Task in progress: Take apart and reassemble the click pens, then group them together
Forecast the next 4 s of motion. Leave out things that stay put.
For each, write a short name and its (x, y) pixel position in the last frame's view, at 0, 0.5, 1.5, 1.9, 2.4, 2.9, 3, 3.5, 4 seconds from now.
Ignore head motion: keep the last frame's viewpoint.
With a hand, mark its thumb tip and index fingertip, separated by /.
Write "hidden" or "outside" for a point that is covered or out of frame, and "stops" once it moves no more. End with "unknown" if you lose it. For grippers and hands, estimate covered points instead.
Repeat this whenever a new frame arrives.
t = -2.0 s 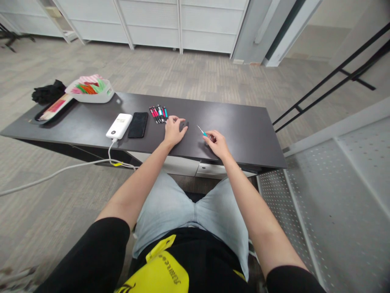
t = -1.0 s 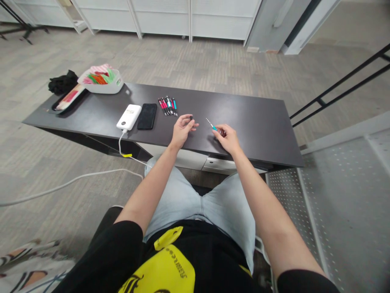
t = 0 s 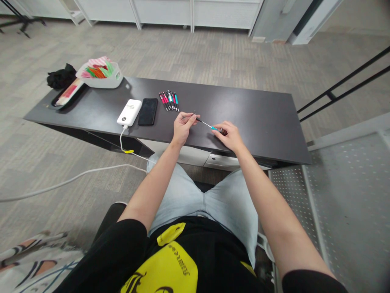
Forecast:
black pen grip section: (198, 120) (201, 121) (206, 125) stops
left hand: (197, 113)/(189, 117) (200, 116)/(192, 119) (207, 122)/(200, 123) (206, 122)/(199, 124) (208, 125)/(201, 124) stops

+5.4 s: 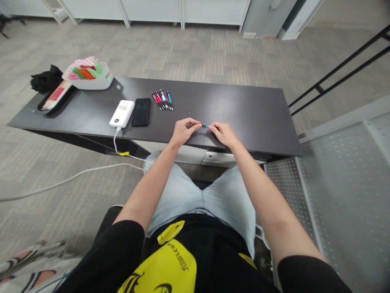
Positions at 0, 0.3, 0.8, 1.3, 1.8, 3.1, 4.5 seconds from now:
teal click pen: (208, 126) (212, 122) (214, 121) (212, 122) (211, 123) (211, 125) (210, 126)
small silver pen tip: (188, 111) (189, 110) (190, 110) (197, 119) (199, 121) (198, 122) hidden
left hand: (203, 125)/(199, 125) (198, 120)/(192, 112) (192, 109)/(189, 110) (200, 117)/(195, 118) (201, 122)/(197, 122) (200, 117)/(196, 126) (200, 122)/(197, 128)

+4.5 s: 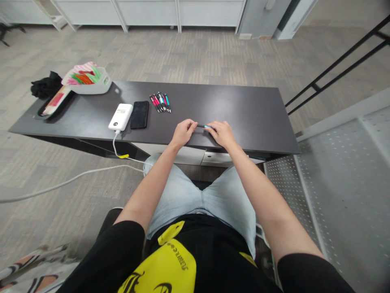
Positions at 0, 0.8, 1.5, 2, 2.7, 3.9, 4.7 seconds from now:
teal click pen: (207, 127) (215, 121) (222, 125) (223, 123) (275, 98) stops
left hand: (197, 123)/(195, 129) (202, 128)/(200, 129) (202, 122)/(196, 128) (200, 127)/(198, 126) (204, 132)/(199, 119) (212, 135)/(203, 119) (207, 135)/(204, 124)
right hand: (203, 125)/(203, 130) (216, 114)/(224, 110) (223, 110)/(229, 110) (223, 109)/(229, 108) (272, 93)/(274, 93) (191, 97)/(191, 98) (172, 105)/(170, 97)

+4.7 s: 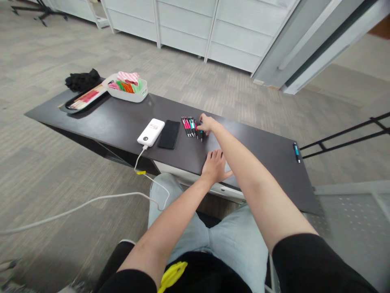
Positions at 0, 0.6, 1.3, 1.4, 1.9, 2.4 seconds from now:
teal click pen: (201, 128) (249, 146) (242, 162) (241, 163) (239, 163) (238, 162)
left hand: (229, 170)/(227, 158) (232, 169)/(227, 153) (224, 159)/(226, 158) (224, 156)/(224, 159) (228, 151)/(228, 154) (230, 149)/(227, 155)
right hand: (198, 130)/(198, 122) (247, 141)/(251, 134) (238, 157)/(245, 157) (236, 158)/(241, 159) (232, 159)/(227, 164) (231, 159)/(227, 160)

